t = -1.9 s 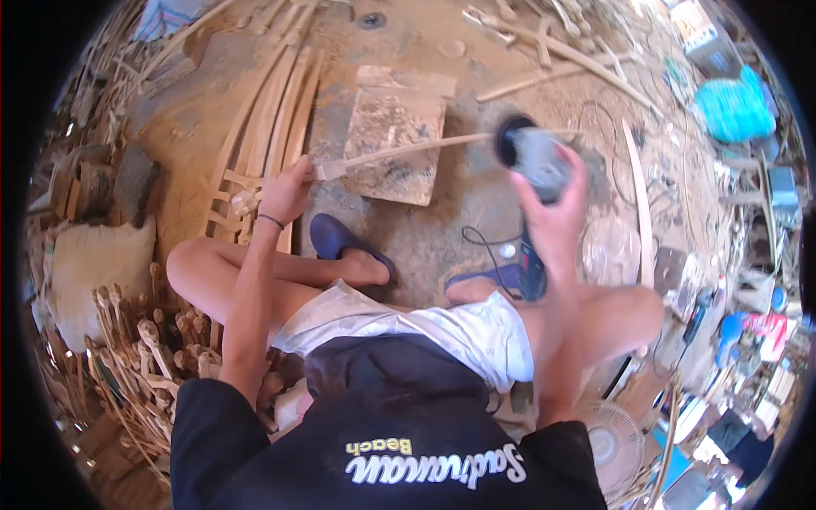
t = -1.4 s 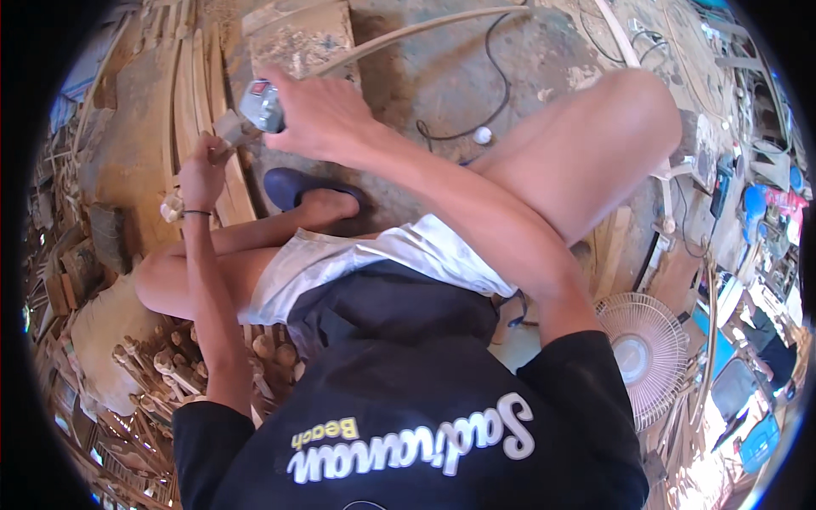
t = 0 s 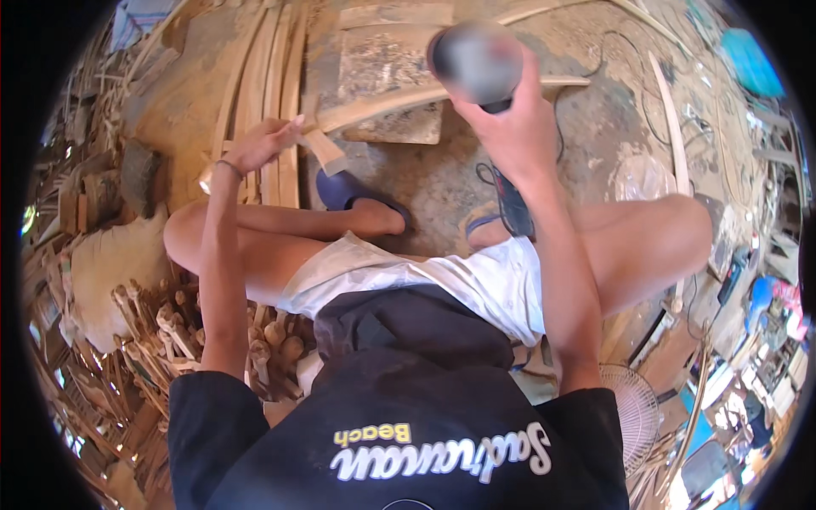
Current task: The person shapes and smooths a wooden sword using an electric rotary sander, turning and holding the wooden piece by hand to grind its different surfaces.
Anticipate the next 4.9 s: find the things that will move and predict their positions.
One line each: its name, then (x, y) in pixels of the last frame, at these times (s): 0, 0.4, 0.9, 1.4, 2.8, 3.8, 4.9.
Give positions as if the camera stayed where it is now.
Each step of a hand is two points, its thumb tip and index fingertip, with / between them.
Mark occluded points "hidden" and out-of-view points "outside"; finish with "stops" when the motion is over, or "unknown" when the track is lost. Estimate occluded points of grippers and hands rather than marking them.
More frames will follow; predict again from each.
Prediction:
electric rotary sander: (487, 96) (399, 131) (381, 137) (467, 117) (714, 241) (631, 143) (676, 112)
wooden sword: (389, 101) (399, 109) (407, 97) (386, 116) (465, 83) (656, 64) (656, 64)
left hand: (304, 117)/(289, 147) (308, 129)/(292, 166) (300, 135)/(288, 165) (307, 132)/(295, 167) (386, 148)/(384, 144) (582, 189)/(575, 161) (486, 159)/(476, 159)
right hand: (454, 94)/(497, 47) (380, 153)/(402, 90) (356, 156)/(371, 101) (435, 126)/(462, 85) (760, 222)/(755, 223) (692, 172)/(720, 191) (713, 232)/(705, 227)

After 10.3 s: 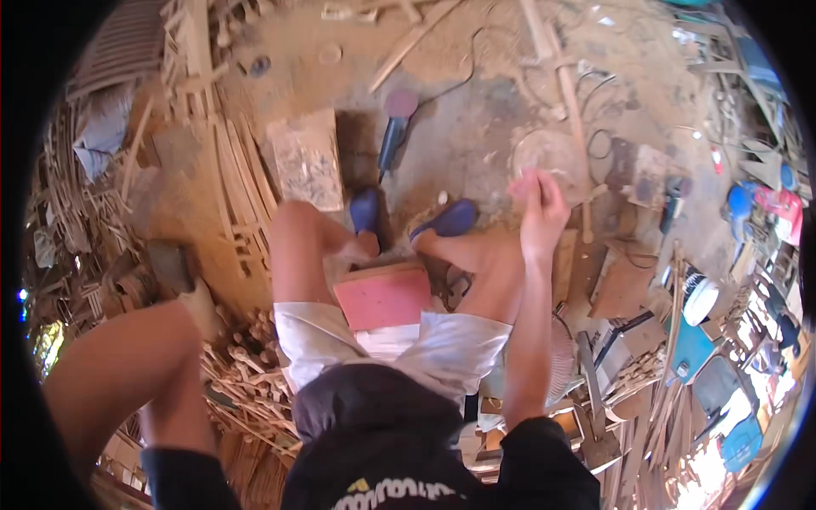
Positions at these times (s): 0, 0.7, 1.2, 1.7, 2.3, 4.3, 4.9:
electric rotary sander: (394, 131) (394, 131) (394, 131) (382, 118) (365, 122) (407, 207) (421, 206)
wooden sword: hidden hidden hidden hidden hidden (217, 146) (313, 138)
right hand: (542, 176)/(538, 171) (512, 187)/(509, 182) (478, 171)/(477, 167) (391, 130)/(406, 127) (374, 147)/(378, 146) (413, 188)/(408, 176) (430, 187)/(428, 170)

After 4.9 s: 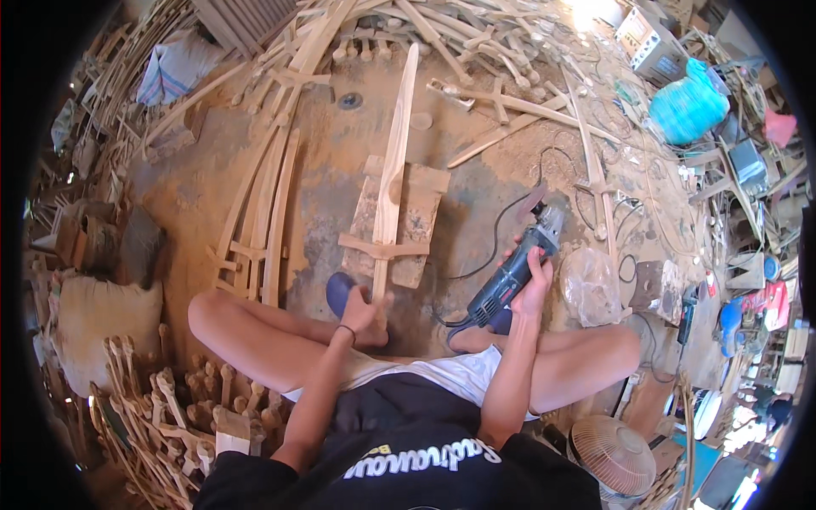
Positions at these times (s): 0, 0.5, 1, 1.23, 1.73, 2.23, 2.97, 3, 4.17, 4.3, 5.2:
electric rotary sander: (518, 268) (441, 285) (392, 272) (367, 262) (385, 258) (410, 256) (442, 258) (439, 258) (646, 255) (643, 249) (648, 256)
small white cup: (492, 300) (492, 300) (492, 300) (492, 300) (492, 300) (492, 300) (492, 300) (492, 300) (492, 300) (494, 301) (550, 238)
left hand: (382, 293)/(364, 281) (419, 310)/(405, 293) (421, 299)/(417, 306) (420, 298)/(419, 307) (418, 302)/(417, 309) (418, 303)/(416, 308) (412, 303)/(411, 308) (409, 303)/(407, 308) (474, 296)/(482, 281) (479, 303)/(490, 291) (548, 246)/(552, 231)
right hand: (537, 245)/(530, 234) (501, 247)/(532, 239) (413, 261)/(435, 229) (378, 265)/(391, 229) (397, 267)/(412, 232) (429, 259)/(452, 230) (444, 260)/(471, 234) (434, 263)/(460, 235) (650, 244)/(671, 250) (654, 243)/(672, 251) (659, 265)/(673, 270)

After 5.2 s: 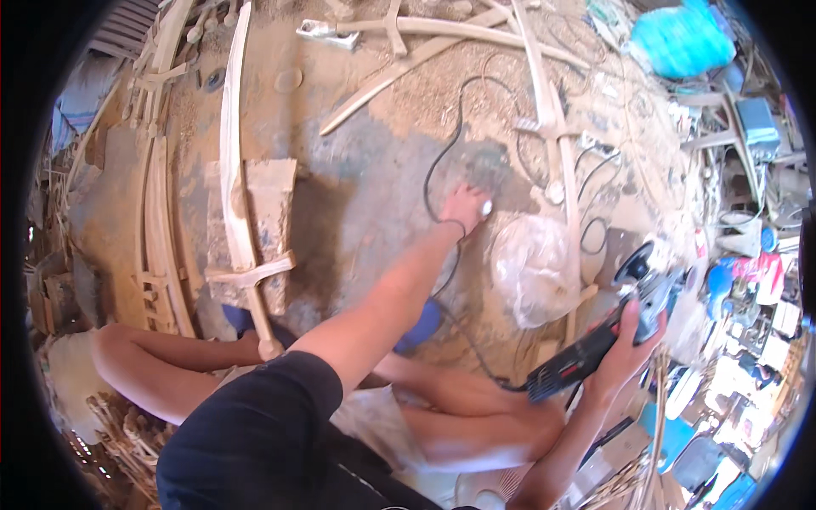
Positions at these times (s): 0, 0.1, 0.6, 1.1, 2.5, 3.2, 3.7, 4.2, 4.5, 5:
electric rotary sander: (606, 338) (607, 341) (583, 317) (307, 288) (255, 289) (299, 266) (357, 275) (313, 293) (263, 287) (300, 270)
wooden sword: (235, 210) (235, 210) (235, 210) (260, 190) (269, 192) (252, 170) (225, 216) (252, 178) (251, 184) (253, 189)
left hand: (486, 214)/(491, 193) (485, 223)/(491, 199) (326, 334)/(316, 315) (320, 325)/(309, 311) (322, 320)/(312, 310) (312, 313)/(303, 305) (240, 352)/(256, 336) (309, 309)/(303, 305) stops
right hand: (637, 300)/(660, 298) (636, 304)/(660, 303) (600, 264)/(660, 245) (290, 287)/(304, 240) (253, 301)/(248, 261) (294, 279)/(313, 239) (336, 262)/(386, 235) (295, 287)/(313, 241) (256, 293)/(258, 250) (291, 273)/(298, 227)

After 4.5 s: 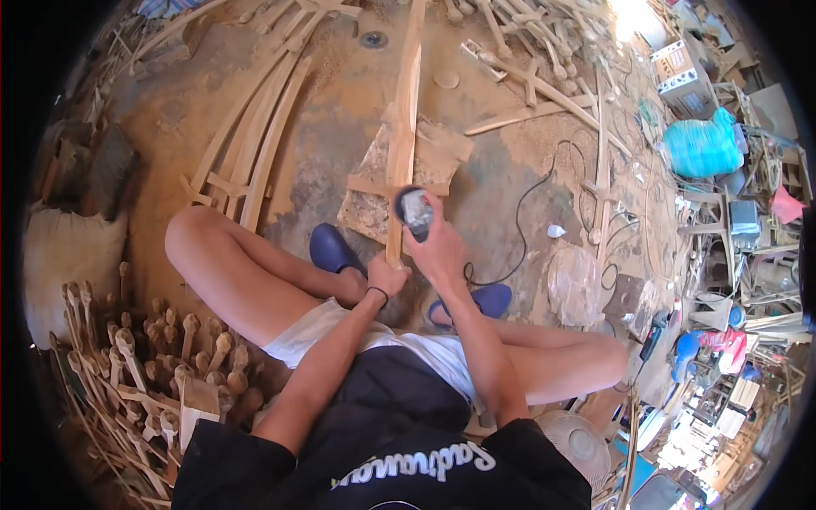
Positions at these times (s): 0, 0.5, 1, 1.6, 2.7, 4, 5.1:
electric rotary sander: (418, 223) (459, 220) (450, 216) (482, 218) (468, 216) (410, 216) (450, 216)
wooden sword: (403, 140) (403, 146) (403, 145) (404, 147) (410, 147) (407, 146) (420, 143)
right hand: (407, 226)/(430, 191) (447, 221)/(472, 188) (438, 217)/(463, 185) (467, 208)/(497, 183) (457, 211)/(487, 186) (407, 215)/(428, 181) (433, 213)/(459, 180)

